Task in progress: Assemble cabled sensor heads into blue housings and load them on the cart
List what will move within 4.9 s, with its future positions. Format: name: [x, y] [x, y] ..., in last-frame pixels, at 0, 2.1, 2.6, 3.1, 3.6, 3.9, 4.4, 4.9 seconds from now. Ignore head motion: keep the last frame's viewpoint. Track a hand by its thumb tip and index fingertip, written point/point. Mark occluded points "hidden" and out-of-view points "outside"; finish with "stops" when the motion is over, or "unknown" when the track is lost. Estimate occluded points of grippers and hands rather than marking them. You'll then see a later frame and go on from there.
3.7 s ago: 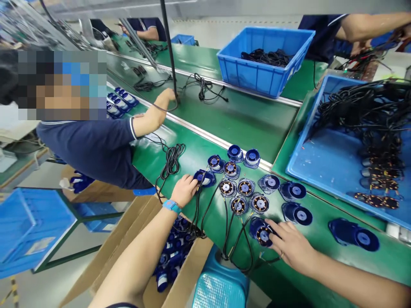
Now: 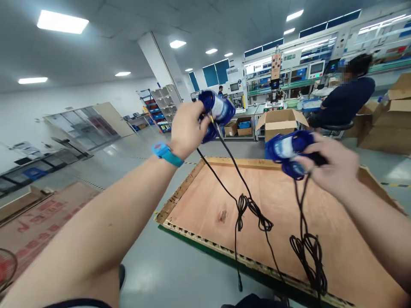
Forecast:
pair of blue sensor housings with black cables: [216, 113] [195, 193] [195, 193] [193, 194] [185, 190] [192, 190] [197, 191] [196, 186]
pair of blue sensor housings with black cables: [293, 152] [255, 199] stops
wooden tray cart: [270, 218] [265, 241] [261, 247] stops
left hand: [210, 118]/[206, 116] [164, 228]/[163, 229] [161, 228]/[161, 219] [187, 203]/[189, 191] [194, 202]/[182, 188] [201, 195]/[193, 185] [197, 191]/[197, 190] [200, 191]/[199, 185]
right hand: [297, 157]/[304, 154] outside/[305, 293] [238, 252]/[249, 247] unknown

